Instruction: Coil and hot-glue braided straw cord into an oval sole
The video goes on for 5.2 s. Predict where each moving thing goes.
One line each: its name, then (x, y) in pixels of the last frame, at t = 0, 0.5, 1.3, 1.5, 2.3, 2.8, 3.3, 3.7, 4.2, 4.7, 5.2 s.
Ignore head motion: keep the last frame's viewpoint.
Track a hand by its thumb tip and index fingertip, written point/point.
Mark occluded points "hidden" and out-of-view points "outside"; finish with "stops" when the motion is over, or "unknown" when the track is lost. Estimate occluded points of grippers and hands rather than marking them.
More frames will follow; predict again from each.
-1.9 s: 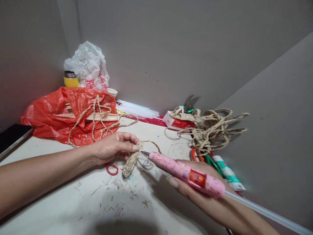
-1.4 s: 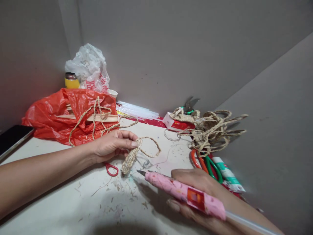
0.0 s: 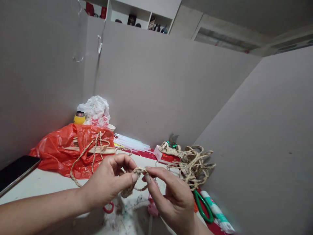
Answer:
coiled braided straw sole: (133, 181) (135, 186) (136, 199) (136, 201) (137, 194) (139, 196) (141, 196) (141, 195) (140, 192) (140, 188) (140, 192)
left hand: (142, 177)/(135, 175) (143, 176)/(136, 173) (145, 181)/(141, 180) (145, 181)/(142, 181) (145, 179)/(139, 175) (144, 182)/(143, 178) (147, 188)/(144, 182) (146, 189)/(144, 183) (144, 185)/(146, 184) (139, 186)/(137, 190) (139, 180)/(138, 185)
right hand: (149, 179)/(144, 173) (146, 186)/(141, 184) (145, 184)/(146, 194) (145, 185)/(146, 190) (144, 183)/(135, 190) (145, 190)/(135, 189) (139, 195)/(141, 188) (139, 193)/(140, 189) (139, 194)/(140, 190) (142, 193)/(144, 193) (139, 191)/(142, 188)

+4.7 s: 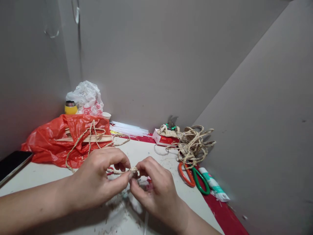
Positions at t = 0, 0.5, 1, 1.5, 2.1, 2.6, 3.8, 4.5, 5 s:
coiled braided straw sole: (132, 173) (132, 177) (134, 190) (132, 176) (140, 180) (143, 186) (124, 154) stops
left hand: (129, 172)/(127, 175) (130, 166)/(129, 170) (133, 175)/(130, 180) (130, 161)/(126, 165) (118, 132)/(113, 143) (133, 170)/(139, 167) (128, 151)/(126, 154) (133, 162)/(132, 163) (133, 159)/(131, 156)
right hand: (135, 177)/(137, 177) (132, 176)/(134, 173) (134, 176)/(132, 179) (126, 179)/(126, 167) (137, 179)/(128, 182) (140, 180)/(127, 188) (134, 165)/(125, 167) (131, 168)/(124, 172) (134, 173)/(131, 167)

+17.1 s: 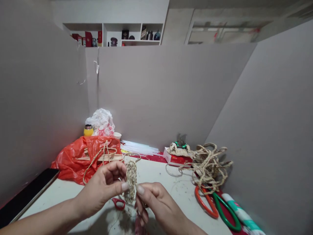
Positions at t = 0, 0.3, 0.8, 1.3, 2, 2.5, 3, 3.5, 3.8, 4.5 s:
coiled braided straw sole: (131, 182) (130, 183) (129, 185) (127, 179) (126, 175) (125, 174) (125, 174) (125, 175) (126, 174) (127, 177)
left hand: (131, 186)/(126, 180) (131, 186)/(126, 180) (129, 187)/(124, 179) (127, 180)/(125, 175) (125, 175)/(124, 171) (125, 173)/(122, 171) (125, 174)/(124, 169) (124, 173)/(124, 168) (125, 172)/(126, 166) (127, 176)/(128, 168)
right hand: (136, 185)/(141, 215) (134, 183)/(145, 222) (131, 184)/(131, 199) (133, 185)/(131, 194) (132, 187)/(131, 197) (134, 185)/(130, 210) (132, 187)/(131, 211) (132, 188)/(137, 210) (131, 188)/(128, 206) (132, 190)/(138, 174)

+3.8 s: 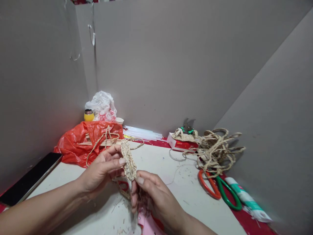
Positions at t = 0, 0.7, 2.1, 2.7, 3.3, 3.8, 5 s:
coiled braided straw sole: (129, 161) (130, 164) (134, 180) (134, 183) (134, 178) (132, 172) (134, 184)
left hand: (128, 159)/(129, 153) (130, 164)/(131, 155) (129, 185)/(133, 178) (130, 188)/(134, 182) (134, 185)/(132, 170) (135, 180)/(132, 178) (140, 188)/(137, 187)
right hand: (134, 175)/(132, 192) (136, 177)/(142, 160) (140, 187)/(137, 179) (140, 190)/(137, 184) (142, 186)/(139, 181) (141, 179)/(138, 178) (136, 186)/(139, 178)

